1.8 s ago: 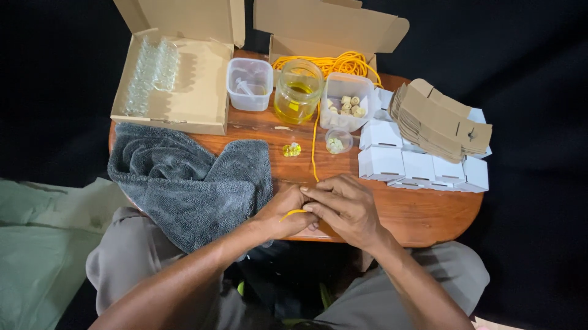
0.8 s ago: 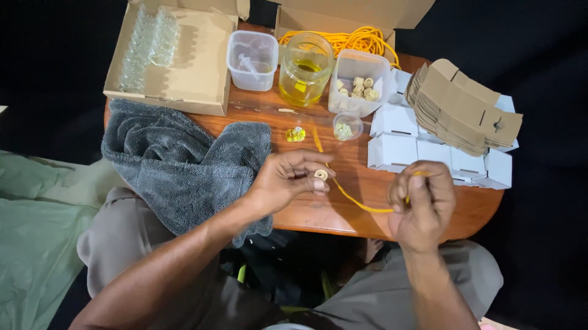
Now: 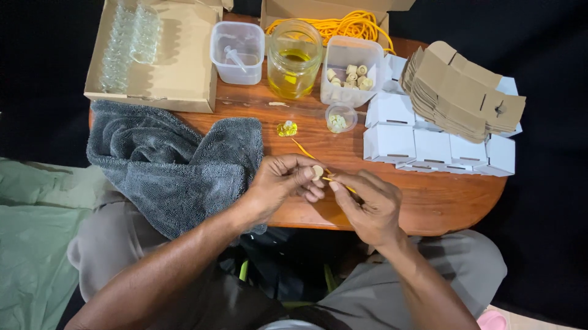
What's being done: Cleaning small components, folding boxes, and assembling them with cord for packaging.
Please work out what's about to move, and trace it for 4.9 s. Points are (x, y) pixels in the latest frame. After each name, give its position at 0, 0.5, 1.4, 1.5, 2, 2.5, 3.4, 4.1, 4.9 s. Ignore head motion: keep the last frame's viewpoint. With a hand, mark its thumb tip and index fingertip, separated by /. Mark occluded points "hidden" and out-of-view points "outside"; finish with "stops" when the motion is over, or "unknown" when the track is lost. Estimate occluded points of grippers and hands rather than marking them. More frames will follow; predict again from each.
short yellow-orange cord: (338, 182) (332, 177) (321, 165) (321, 165) (320, 167) (319, 167) (317, 169) (311, 161) (295, 148)
wooden bottle cap: (317, 171) (318, 177) (320, 178) (321, 177) stops
left hand: (315, 172)/(323, 167) (314, 169)/(326, 169) (322, 182)/(322, 171) (322, 184)/(323, 170) (327, 186)/(321, 174) (327, 187)/(323, 174) (329, 190)/(323, 180) (325, 186)/(330, 174) (324, 189)/(325, 170)

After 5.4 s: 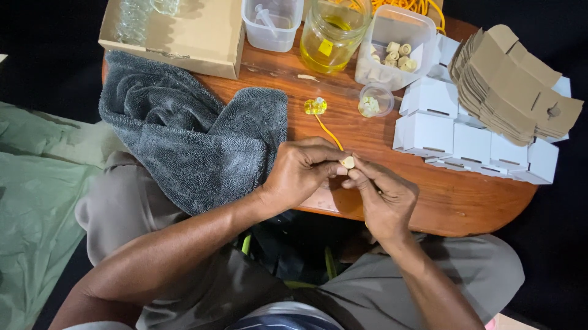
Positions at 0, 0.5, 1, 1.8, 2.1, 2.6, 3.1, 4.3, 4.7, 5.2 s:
short yellow-orange cord: (337, 143) (339, 145) (341, 147) (367, 142) (372, 151) (359, 202) (361, 197) (339, 178) (346, 145) (340, 147)
wooden bottle cap: (347, 162) (352, 162) (349, 166) (386, 160) (387, 161) (359, 167) (354, 165) (348, 152) (309, 111) (293, 114)
left hand: (346, 166)/(350, 156) (345, 162)/(350, 155) (342, 162)/(348, 164) (270, 90)/(272, 83) (296, 122)/(295, 131) (354, 174)/(366, 158) (349, 168)/(361, 150) (349, 154)/(352, 147) (313, 116)/(307, 111) (294, 117)/(293, 112)
right hand: (354, 171)/(355, 159) (357, 170)/(360, 156) (354, 172)/(355, 158) (385, 165)/(387, 156) (392, 168)/(390, 155) (363, 176)/(364, 161) (356, 176)/(358, 159) (326, 182)/(337, 143) (370, 164)/(361, 181) (366, 164)/(356, 175)

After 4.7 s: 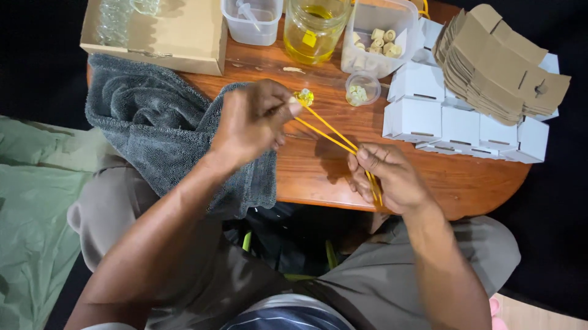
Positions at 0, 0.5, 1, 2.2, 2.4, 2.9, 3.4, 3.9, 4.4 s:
short yellow-orange cord: (333, 135) (327, 138) (323, 136) (342, 155) (339, 153) (335, 145) (335, 144) (284, 136) (286, 133)
wooden bottle cap: (294, 103) (278, 107) (271, 100) (295, 119) stops
left hand: (297, 107)/(291, 103) (279, 110)/(278, 105) (275, 104)/(272, 99) (340, 158)/(343, 151) (334, 152)/(336, 150) (327, 145)/(332, 146) (326, 143)/(330, 143) (345, 158)/(348, 144) (337, 158)/(344, 152)
right hand: (358, 153)/(351, 170) (355, 153)/(346, 165) (351, 157)/(344, 155) (344, 162)/(341, 159) (348, 164)/(350, 141) (347, 153)/(355, 138) (357, 150)/(359, 138) (350, 151)/(348, 148) (349, 151)/(347, 157)

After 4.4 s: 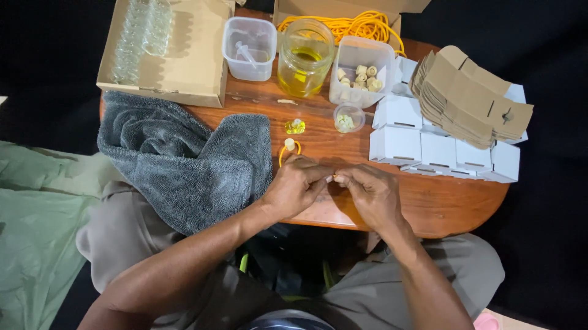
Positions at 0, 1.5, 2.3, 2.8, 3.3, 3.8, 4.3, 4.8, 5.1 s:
left hand: (328, 180)/(335, 175) (331, 175)/(335, 171) (324, 174)/(327, 177) (326, 174)/(329, 177) (324, 174)/(324, 179) (326, 173)/(330, 176) stops
right hand: (339, 173)/(337, 179) (343, 90)/(345, 83) (345, 102)/(350, 91) (369, 80)/(360, 84) (361, 69)/(365, 76) (356, 73)/(345, 73) (346, 75)/(358, 82) (353, 89)/(350, 91) (348, 85)/(349, 87)

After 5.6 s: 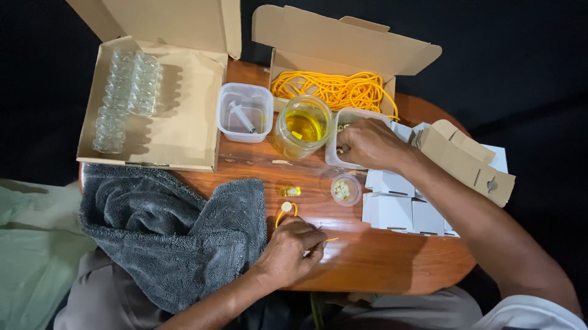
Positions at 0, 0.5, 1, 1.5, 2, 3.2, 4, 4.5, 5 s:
left hand: (320, 245)/(320, 248) (320, 245)/(320, 248) (321, 245)/(318, 247) (320, 244)/(317, 248) (318, 244)/(319, 248) (319, 245)/(319, 247) (324, 246)/(326, 239) (324, 244)/(325, 239) (325, 241)/(330, 237)
right hand: (345, 156)/(352, 155) (347, 154)/(359, 152) (349, 153)/(359, 149) (346, 151)/(354, 148) (370, 195)/(358, 196) (343, 149)/(351, 149) (333, 153)/(344, 150) (339, 154)/(348, 150) (356, 227)/(349, 211)

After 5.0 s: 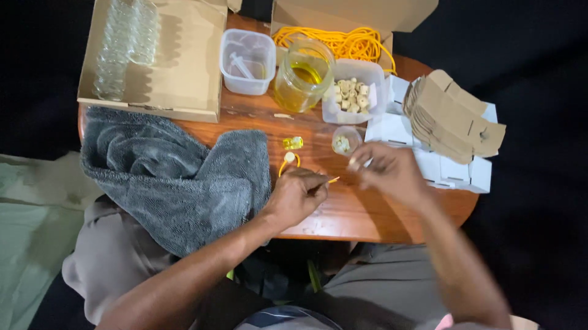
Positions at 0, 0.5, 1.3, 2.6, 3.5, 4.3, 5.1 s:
short yellow-orange cord: (281, 171) (314, 191) (313, 188) (344, 199) (342, 201) (348, 185) (344, 184)
wooden bottle cap: (289, 157) (289, 157) (289, 157) hidden (317, 194) (320, 169) (323, 171)
small wooden bead: (353, 163) (343, 181) (339, 182) hidden hidden hidden (332, 181)
left hand: (328, 188)/(333, 185) (328, 191)/(330, 193) (327, 190)/(330, 188) (334, 202)/(336, 199) (323, 202)/(327, 201) (324, 176)/(326, 167) (322, 174)/(328, 165)
right hand: (359, 171)/(352, 156) (345, 186)/(341, 176) (342, 189)/(341, 178) (374, 198)/(371, 201) (360, 198)/(365, 185) (330, 178)/(328, 184) (332, 183)/(330, 180)

